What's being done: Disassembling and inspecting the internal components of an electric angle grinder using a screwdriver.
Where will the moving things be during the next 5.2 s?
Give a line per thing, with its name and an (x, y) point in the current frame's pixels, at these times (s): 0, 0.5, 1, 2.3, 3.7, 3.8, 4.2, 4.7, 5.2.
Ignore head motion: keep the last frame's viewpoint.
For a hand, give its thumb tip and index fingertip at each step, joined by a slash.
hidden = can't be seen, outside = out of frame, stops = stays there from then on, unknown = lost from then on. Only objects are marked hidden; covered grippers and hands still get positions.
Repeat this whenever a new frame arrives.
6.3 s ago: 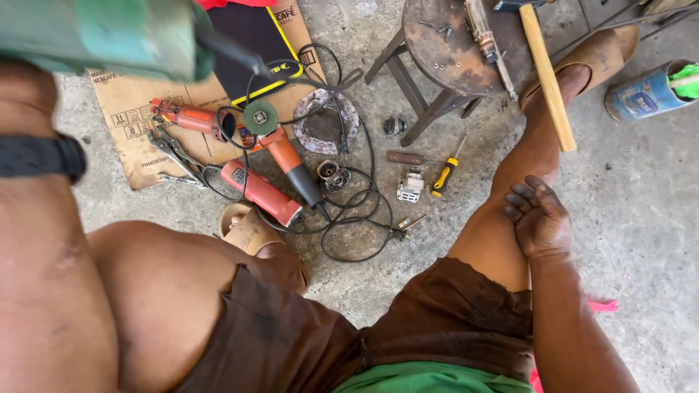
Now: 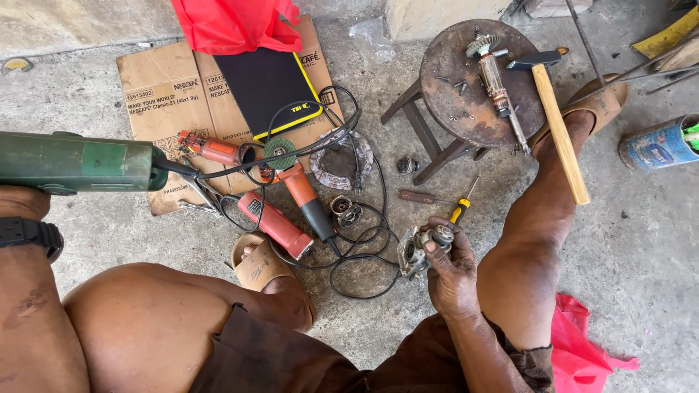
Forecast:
green angle grinder: hidden hidden (42, 337) (146, 299) hidden hidden hidden hidden hidden
silver metal gear housing: (422, 247) (420, 249) (414, 252) (407, 263) (595, 218) (594, 196) (522, 210) (516, 227) (521, 189)
orange angle grinder with green disc: (298, 187) (298, 187) (298, 187) (298, 187) (298, 187) (298, 187) (287, 195) (284, 192) (352, 212)
right hand: (428, 244)/(435, 222) (422, 252)/(445, 235) (422, 246)/(431, 231) (411, 252)/(417, 240) (651, 210)/(628, 178) (642, 185)/(624, 158) (556, 180)/(526, 165) (549, 196)/(515, 176) (544, 204)/(548, 142)

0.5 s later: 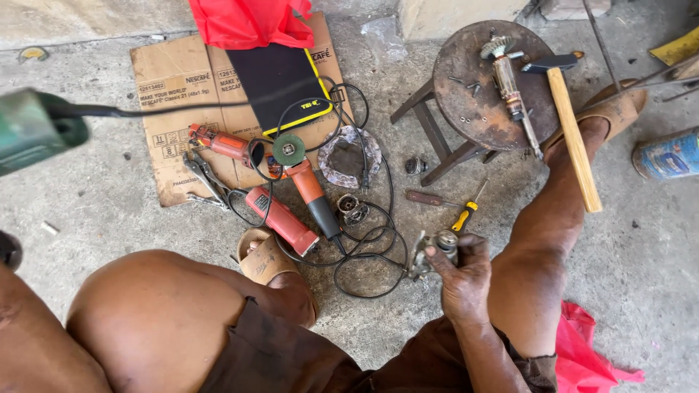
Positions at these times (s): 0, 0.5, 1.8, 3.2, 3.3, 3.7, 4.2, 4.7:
green angle grinder: hidden (56, 322) (156, 290) hidden hidden hidden hidden hidden
silver metal gear housing: (433, 253) (425, 256) (417, 266) (616, 230) (616, 207) (541, 218) (532, 235) (544, 197)
orange angle grinder with green disc: (306, 182) (306, 182) (306, 182) (306, 182) (306, 182) (298, 193) (295, 189) (370, 214)
right hand: (435, 256)/(459, 240) (433, 250)/(443, 235) (422, 255)/(428, 244) (677, 224)/(653, 191) (668, 198)/(649, 170) (578, 189)/(547, 173) (568, 205)/(533, 183) (568, 214)/(574, 151)

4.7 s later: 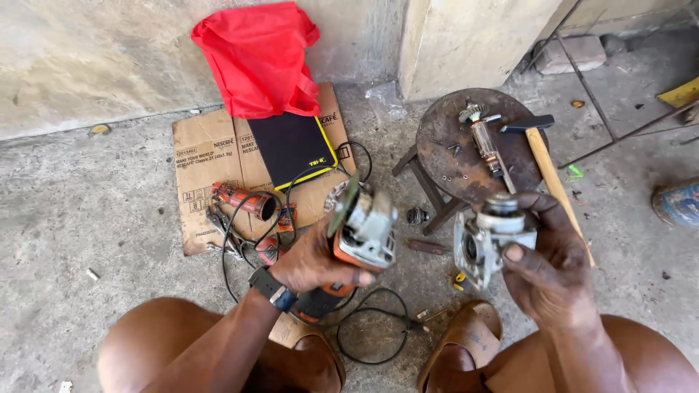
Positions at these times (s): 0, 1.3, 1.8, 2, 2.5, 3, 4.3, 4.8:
silver metal gear housing: (491, 240) (419, 231) (422, 229) (417, 235) (401, 201) (416, 178) (427, 194) (429, 196)
orange angle grinder with green disc: (345, 257) (354, 274) (373, 286) (376, 287) (369, 289) (367, 293) (368, 290) (369, 285)
left hand: (363, 283)/(373, 223) (362, 317)/(384, 248) (378, 330)/(392, 254) (380, 330)/(394, 254) (381, 318)/(396, 263) (367, 300)/(386, 266) (372, 296)/(388, 266) (374, 291)/(389, 266)
right hand: (512, 255)/(515, 198) (445, 279)/(448, 213) (453, 297)/(458, 213) (445, 311)/(449, 221) (434, 261)/(437, 190) (450, 207)/(452, 166) (451, 220)/(454, 180) (448, 224)/(452, 185)

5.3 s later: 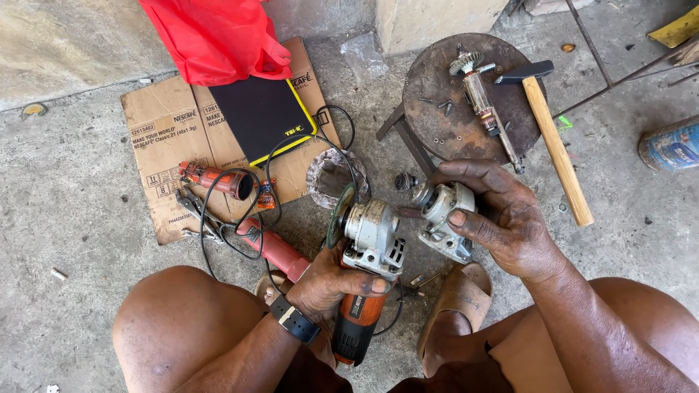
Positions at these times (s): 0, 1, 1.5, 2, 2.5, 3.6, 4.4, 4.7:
silver metal gear housing: (447, 219) (449, 224) (415, 230) (398, 244) (405, 243) stops
orange angle grinder with green disc: (365, 282) (360, 279) (348, 269) (334, 268) (349, 262) (387, 215) (317, 192) (309, 192)
left hand: (375, 288)/(382, 246) (379, 280)/(377, 238) (375, 271)/(358, 235) (356, 269)/(352, 243) (377, 281)/(370, 236) (341, 222)/(359, 235) (324, 197)/(317, 178) (323, 195)/(315, 182)
right hand: (451, 223)/(448, 171) (460, 218)/(436, 182) (409, 238)/(409, 222) (398, 244)/(405, 225) (385, 200)/(392, 184) (434, 226)/(492, 181) (378, 253)/(420, 184) (364, 266)/(403, 190)

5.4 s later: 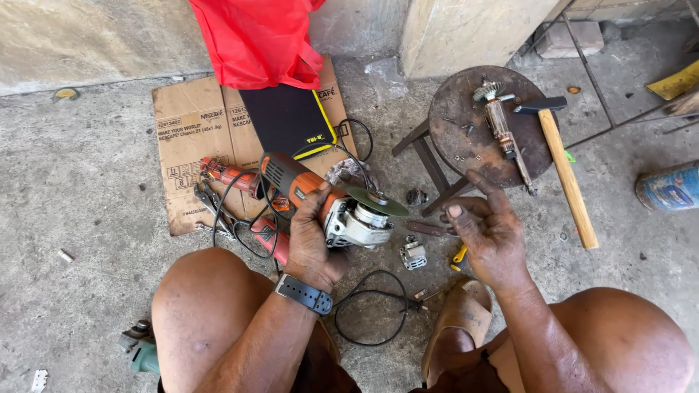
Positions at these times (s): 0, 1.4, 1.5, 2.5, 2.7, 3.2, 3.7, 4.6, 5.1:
orange angle grinder with green disc: (323, 203) (230, 166) (239, 163) (273, 150) (287, 156) (304, 166) (258, 155) (285, 170) (291, 167)
yellow and black screwdriver: (460, 255) (453, 250) (451, 252) (360, 293) (363, 297) (361, 296) (335, 296) (368, 257) (383, 259)
left hand: (326, 185)/(331, 191) (221, 152)/(230, 147) (228, 151)/(237, 145) (238, 136)/(277, 126) (259, 144)/(296, 139) (284, 153)/(309, 150) (226, 140)/(258, 139) (262, 147)/(283, 158) (270, 143)/(294, 154)
right hand: (456, 210)/(473, 171) (447, 251)/(455, 253) (445, 250)/(450, 253) (365, 265)/(353, 257) (366, 258)/(348, 256) (362, 261)/(355, 268) (335, 287)/(327, 294) (380, 216)/(380, 210) (375, 231)/(377, 224)

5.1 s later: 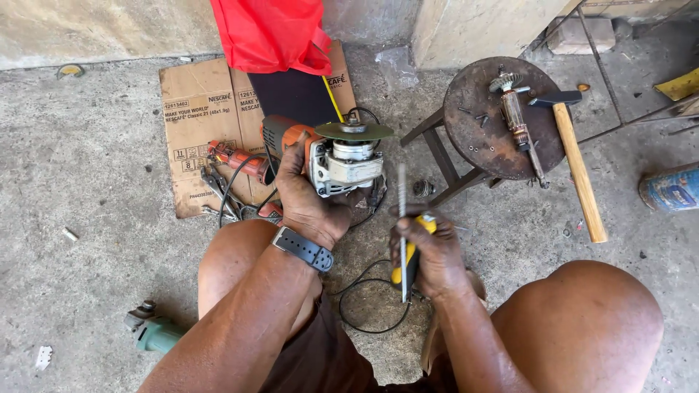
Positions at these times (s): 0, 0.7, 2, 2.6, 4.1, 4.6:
orange angle grinder with green disc: (323, 153) (283, 139) (285, 142) (297, 140) (297, 140) (289, 141)
yellow and black screwdriver: (410, 249) (398, 253) (389, 257) (388, 262) (384, 266) (376, 274)
left hand: (305, 127)/(326, 140) (256, 114)/(285, 121) (255, 113)/(280, 126) (269, 131)/(297, 118) (268, 127)/(303, 116) (257, 129)/(290, 120)
right hand: (403, 221)/(403, 214) (386, 250)/(376, 231) (379, 259)/(380, 251) (382, 266)/(387, 257) (374, 273)/(377, 258) (376, 275)/(365, 261)

